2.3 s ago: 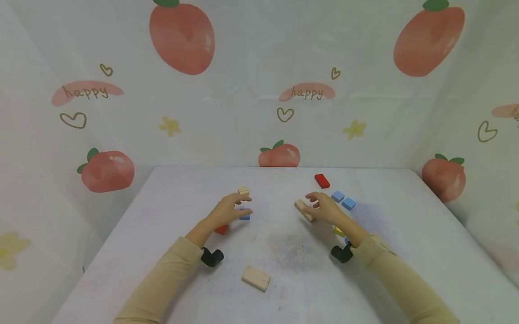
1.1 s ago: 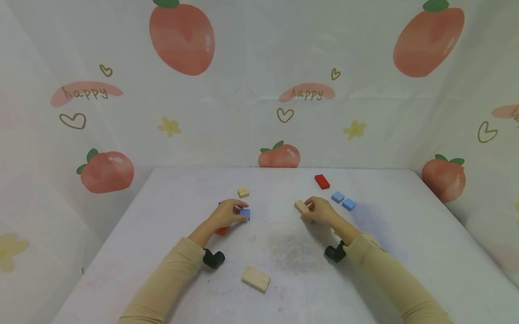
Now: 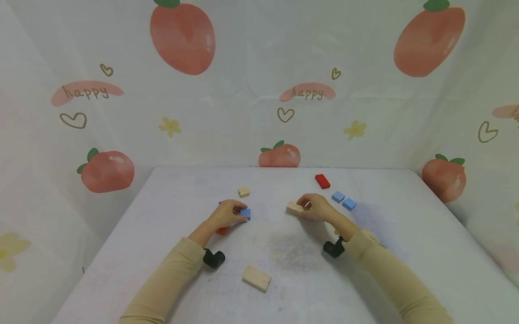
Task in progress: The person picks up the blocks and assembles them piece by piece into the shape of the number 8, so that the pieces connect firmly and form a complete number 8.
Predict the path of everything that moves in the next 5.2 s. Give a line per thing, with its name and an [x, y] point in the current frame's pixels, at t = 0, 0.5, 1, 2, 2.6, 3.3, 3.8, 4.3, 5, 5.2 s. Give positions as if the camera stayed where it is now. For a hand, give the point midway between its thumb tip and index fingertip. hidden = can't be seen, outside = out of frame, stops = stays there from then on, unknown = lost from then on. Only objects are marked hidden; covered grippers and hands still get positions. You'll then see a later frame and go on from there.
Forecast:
long natural wooden block: [298, 210] [289, 214] [286, 217] stops
blue square block: [246, 214] [246, 214] [246, 214] [246, 214] [245, 214] [248, 212] [255, 210] [263, 210] [267, 210] [267, 211]
left hand: [243, 215] [243, 216] [243, 215] [243, 215] [243, 216] [246, 213] [254, 211] [262, 211] [266, 211] [266, 212]
right hand: [297, 211] [288, 216] [286, 218] [282, 220] stops

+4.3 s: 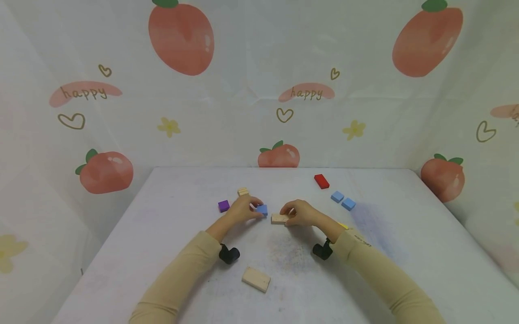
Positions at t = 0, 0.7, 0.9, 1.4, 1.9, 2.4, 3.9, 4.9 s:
left hand: [261, 212] [265, 212] [265, 213] [265, 213] [265, 213] [265, 213] [223, 201] [228, 207]

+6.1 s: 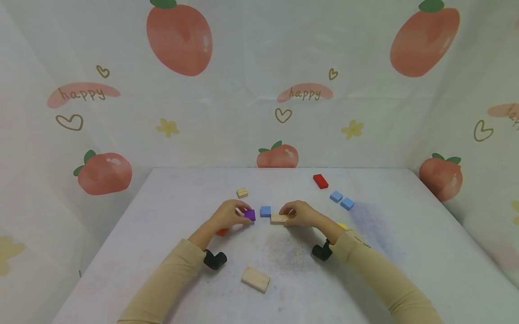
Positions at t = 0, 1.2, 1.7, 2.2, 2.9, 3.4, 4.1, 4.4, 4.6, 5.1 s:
purple square block: [250, 215] [263, 226] stops
left hand: [248, 218] [263, 229] stops
right hand: [280, 221] [280, 220] [280, 221] [280, 221] [280, 221] [280, 221] [280, 221] [285, 217] [293, 213] [316, 216]

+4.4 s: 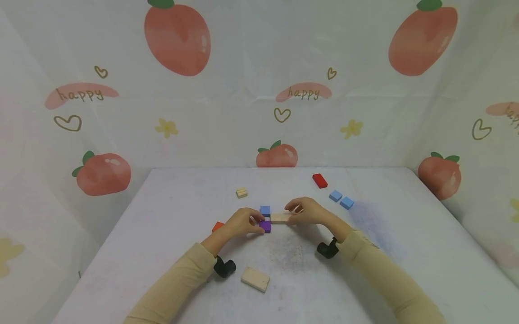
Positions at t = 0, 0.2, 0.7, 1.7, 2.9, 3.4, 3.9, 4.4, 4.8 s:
yellow square block: [342, 226] [342, 226] [342, 226] [339, 228] [318, 216] [310, 212] [304, 211] [301, 210] [300, 210]
right hand: [285, 216] [293, 213] [316, 215] [332, 231] [313, 219] [305, 214] [299, 212] [296, 211] [294, 211]

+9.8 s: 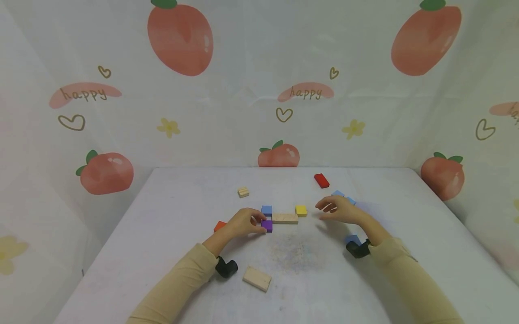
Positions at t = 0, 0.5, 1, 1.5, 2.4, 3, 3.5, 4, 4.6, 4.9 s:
blue square block: [353, 239] [353, 239] [353, 239] [352, 241] [348, 238] [339, 232] [328, 228] [316, 228] [309, 228] [307, 227]
right hand: [317, 214] [334, 225] [345, 236] [350, 243] [346, 241] [336, 235] [324, 231] [312, 230] [305, 229] [303, 229]

